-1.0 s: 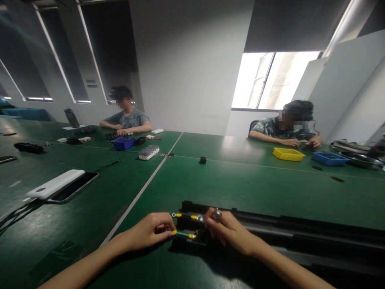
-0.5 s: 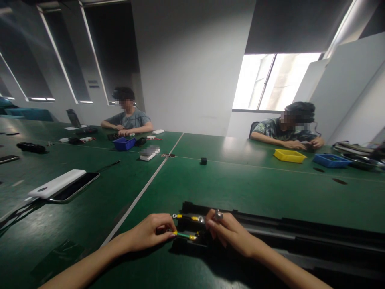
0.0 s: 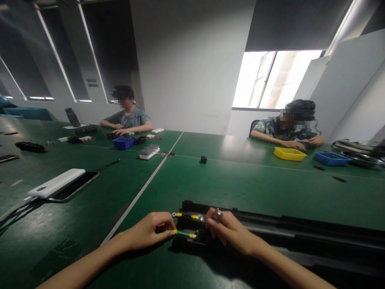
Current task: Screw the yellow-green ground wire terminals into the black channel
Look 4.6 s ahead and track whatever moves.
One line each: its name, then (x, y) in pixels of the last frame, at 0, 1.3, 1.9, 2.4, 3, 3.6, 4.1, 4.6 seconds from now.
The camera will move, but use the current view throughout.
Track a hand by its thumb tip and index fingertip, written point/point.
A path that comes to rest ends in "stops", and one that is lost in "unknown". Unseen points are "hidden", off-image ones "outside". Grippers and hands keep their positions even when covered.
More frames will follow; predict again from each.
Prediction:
left hand: (172, 234)/(172, 235) (174, 233)/(173, 234) (151, 146)/(150, 143) (150, 150)/(149, 145) (170, 232)/(171, 231) (172, 233)/(169, 233) stops
right hand: (206, 220)/(209, 229) (206, 219)/(209, 230) (208, 216)/(211, 231) (207, 217)/(212, 231) (206, 218)/(210, 229) (204, 226)/(205, 232) (204, 233)/(206, 237) (209, 215)/(213, 227)

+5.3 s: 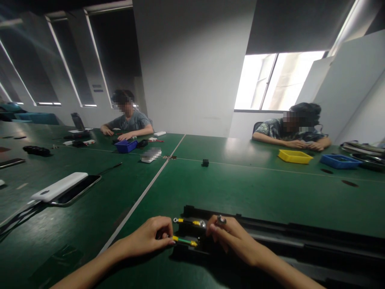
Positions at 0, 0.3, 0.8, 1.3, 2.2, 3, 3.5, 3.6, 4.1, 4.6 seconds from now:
right hand: (209, 226)/(209, 238) (208, 227)/(210, 238) (207, 228)/(208, 237) (206, 232)/(209, 241) (206, 239)/(210, 247) (214, 226)/(218, 240) (213, 223)/(212, 237) (212, 224)/(211, 237) (209, 224)/(208, 237) (209, 224)/(209, 237)

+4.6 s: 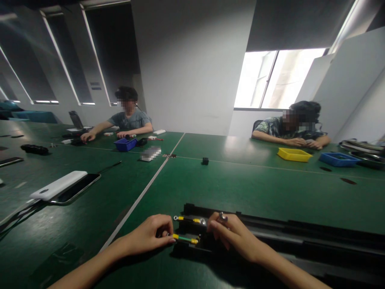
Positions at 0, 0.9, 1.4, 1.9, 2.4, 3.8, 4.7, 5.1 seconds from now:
right hand: (210, 221)/(209, 234) (208, 222)/(210, 233) (209, 222)/(212, 236) (208, 223)/(213, 237) (208, 225)/(210, 236) (207, 234)/(209, 243) (208, 228)/(213, 239) (208, 228)/(213, 239)

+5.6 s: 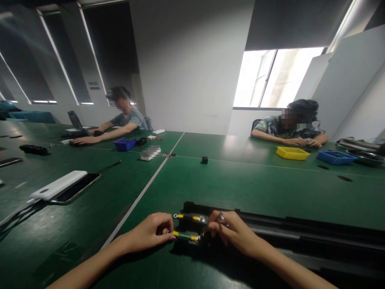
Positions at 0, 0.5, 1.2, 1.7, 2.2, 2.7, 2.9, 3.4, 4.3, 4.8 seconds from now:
right hand: (209, 224)/(212, 234) (209, 222)/(214, 234) (209, 222)/(214, 236) (208, 232)/(210, 236) (209, 229)/(208, 234) (209, 228)/(208, 233) (208, 227)/(207, 232) (208, 226)/(209, 232) (215, 216)/(212, 226) (214, 222)/(211, 235)

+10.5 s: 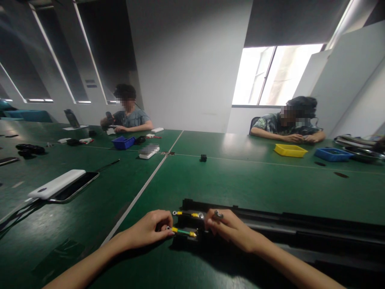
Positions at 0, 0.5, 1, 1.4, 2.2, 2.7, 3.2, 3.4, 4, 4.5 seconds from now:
right hand: (207, 219)/(212, 233) (206, 219)/(211, 231) (206, 223)/(212, 233) (206, 226)/(212, 235) (205, 233)/(209, 237) (205, 233)/(208, 238) (206, 224)/(212, 237) (208, 218)/(212, 232) (212, 214)/(212, 230) (208, 219)/(213, 233)

